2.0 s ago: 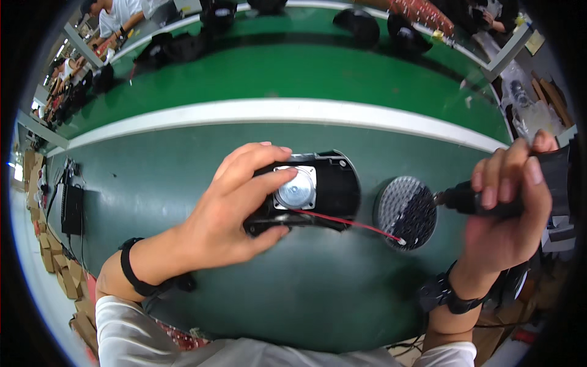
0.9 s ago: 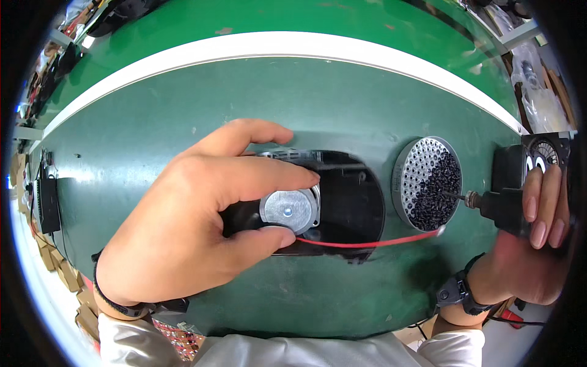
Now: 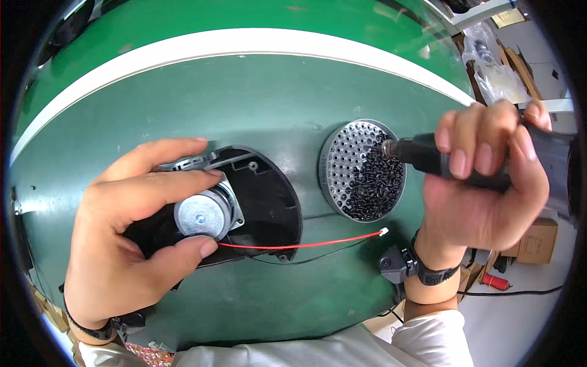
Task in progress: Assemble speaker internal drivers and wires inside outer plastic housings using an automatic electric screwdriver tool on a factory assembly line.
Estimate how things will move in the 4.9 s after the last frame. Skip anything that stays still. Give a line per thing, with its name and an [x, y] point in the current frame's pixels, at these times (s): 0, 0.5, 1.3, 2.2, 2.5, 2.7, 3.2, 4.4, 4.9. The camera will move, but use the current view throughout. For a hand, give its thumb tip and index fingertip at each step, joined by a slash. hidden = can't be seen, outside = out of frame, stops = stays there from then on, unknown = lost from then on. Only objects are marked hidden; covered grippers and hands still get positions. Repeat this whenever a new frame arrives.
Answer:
dark electric screwdriver: [495, 163] [491, 146] [514, 171] [522, 162] [519, 143] [513, 138] [525, 111] [526, 210] [526, 210]
round perforated screw tray: [363, 171] [363, 171] [363, 171] [363, 171] [363, 171] [363, 171] [367, 182] [386, 140] [399, 133]
left hand: [199, 253]/[207, 188] [200, 255]/[203, 187] [200, 247]/[207, 180] [375, 179]/[389, 139] [378, 172]/[369, 149] [368, 167]/[359, 145] [337, 226]/[364, 111] [203, 243]/[146, 139] [147, 40]/[152, 24]
right hand: [526, 143]/[519, 101] [506, 122]/[493, 84] unknown

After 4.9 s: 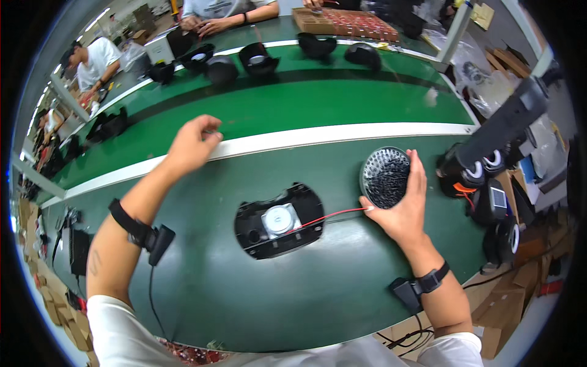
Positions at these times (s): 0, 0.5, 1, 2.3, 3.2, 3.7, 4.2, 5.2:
dark electric screwdriver: [503, 124] [503, 124] [503, 124] [503, 124] [503, 124] [503, 124] [503, 124] [448, 125]
round perforated screw tray: [386, 177] [356, 190] [373, 198] [382, 187] [379, 183] [367, 193] stops
black speaker housing with driver: [280, 221] [280, 221] [280, 221] [280, 221] [280, 221] [284, 247] [284, 249] [290, 235]
black speaker housing with driver: [259, 61] [222, 69] [240, 70] [144, 226] [149, 226] stops
left hand: [220, 136]/[221, 125] [222, 73]/[216, 64] [252, 94]/[232, 91] [142, 259]/[117, 231] [262, 262]/[247, 212] [276, 270]/[276, 233] [285, 282]/[280, 236] [274, 271]/[277, 234]
right hand: [368, 205]/[415, 152] [340, 213]/[382, 158] [357, 225]/[399, 168] [359, 211]/[413, 159] [362, 206]/[405, 158] [358, 220]/[389, 166] [388, 228]/[392, 195] [418, 108]/[409, 100]

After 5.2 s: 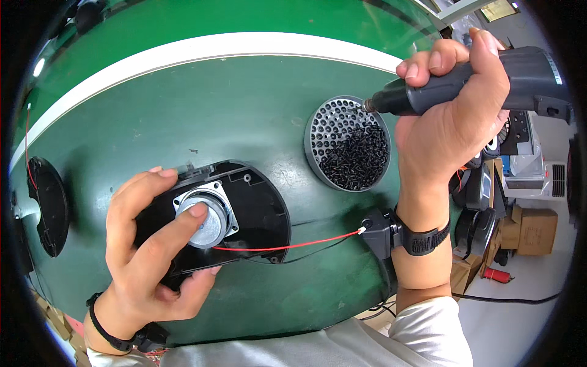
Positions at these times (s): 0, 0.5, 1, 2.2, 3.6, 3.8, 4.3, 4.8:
dark electric screwdriver: [472, 87] [463, 80] [482, 95] [415, 254] [503, 198] [496, 202] [483, 198] [470, 174]
black speaker housing with driver: [213, 218] [213, 217] [214, 220] [213, 218] [182, 239] [186, 235] [208, 242] [211, 242]
left hand: [197, 264]/[192, 213] [200, 264]/[194, 213] [202, 263]/[199, 216] [219, 254]/[209, 207] [146, 248]/[160, 211] [205, 278]/[169, 211] [221, 285]/[203, 224] [215, 283]/[213, 240]
right hand: [493, 50]/[467, 31] [468, 38]/[453, 34] [515, 72]/[480, 39] unknown

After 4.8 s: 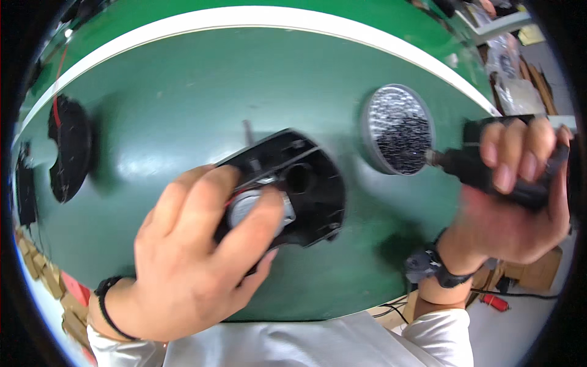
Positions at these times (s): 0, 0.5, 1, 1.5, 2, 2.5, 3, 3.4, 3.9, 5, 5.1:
dark electric screwdriver: [504, 176] [512, 103] [506, 102] [499, 256] [413, 236] [398, 262] hidden hidden hidden [529, 110] [526, 108]
black speaker housing with driver: [271, 197] [278, 170] [282, 170] [245, 172] [233, 183] [231, 157] [235, 174] outside outside stops
black speaker housing with driver: hidden hidden hidden hidden hidden hidden outside outside outside [260, 126] [257, 126]
left hand: [251, 251]/[270, 197] [237, 228]/[255, 157] [241, 229]/[258, 160] [244, 222]/[270, 164] [251, 225]/[283, 166] [245, 222]/[261, 163] [265, 202]/[259, 132] outside outside [235, 161]/[240, 103] [232, 159]/[241, 104]
right hand: [566, 185]/[558, 139] [510, 71]/[495, 81] [512, 76]/[493, 80] unknown

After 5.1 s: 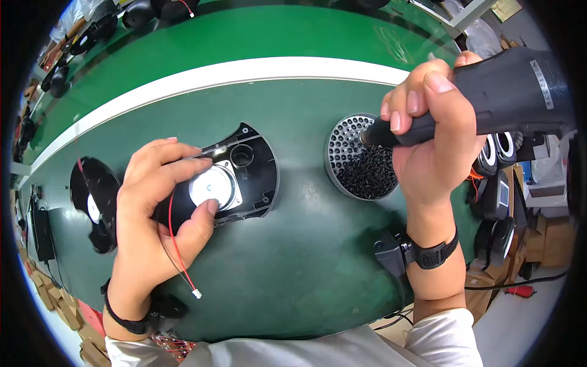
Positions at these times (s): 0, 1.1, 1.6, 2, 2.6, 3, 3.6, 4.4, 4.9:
dark electric screwdriver: [472, 103] [501, 176] [246, 212] [246, 213] [191, 223] [199, 238] [476, 184] [455, 105] [437, 109]
black speaker housing with driver: [220, 182] [232, 185] [233, 184] [232, 184] [228, 185] [222, 187] [214, 201] [224, 207] [232, 209]
left hand: [204, 210]/[202, 169] [203, 221]/[201, 174] [197, 216]/[194, 168] [195, 216]/[193, 170] [196, 216]/[194, 166] [198, 226]/[196, 181] [200, 217]/[192, 185] [222, 245]/[198, 185] [227, 246]/[204, 191]

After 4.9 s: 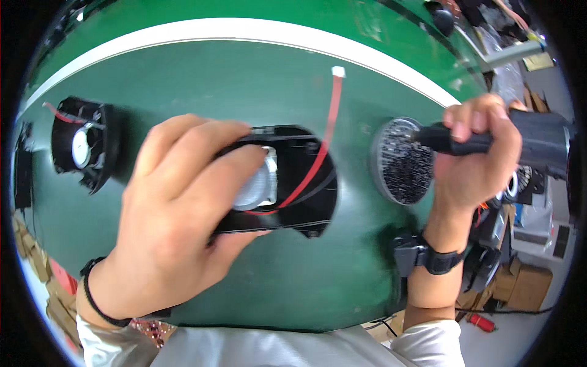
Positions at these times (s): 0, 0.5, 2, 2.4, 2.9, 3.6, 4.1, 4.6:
dark electric screwdriver: [495, 142] [525, 256] [419, 258] [399, 290] [485, 283] [552, 201] [552, 181] [561, 184]
black speaker housing with driver: [261, 182] [294, 184] [318, 183] [321, 181] [302, 174] hidden hidden hidden
left hand: [257, 226]/[250, 154] [236, 231]/[268, 166] [252, 218]/[271, 176] [257, 211]/[272, 166] [267, 215]/[278, 168] outside outside outside

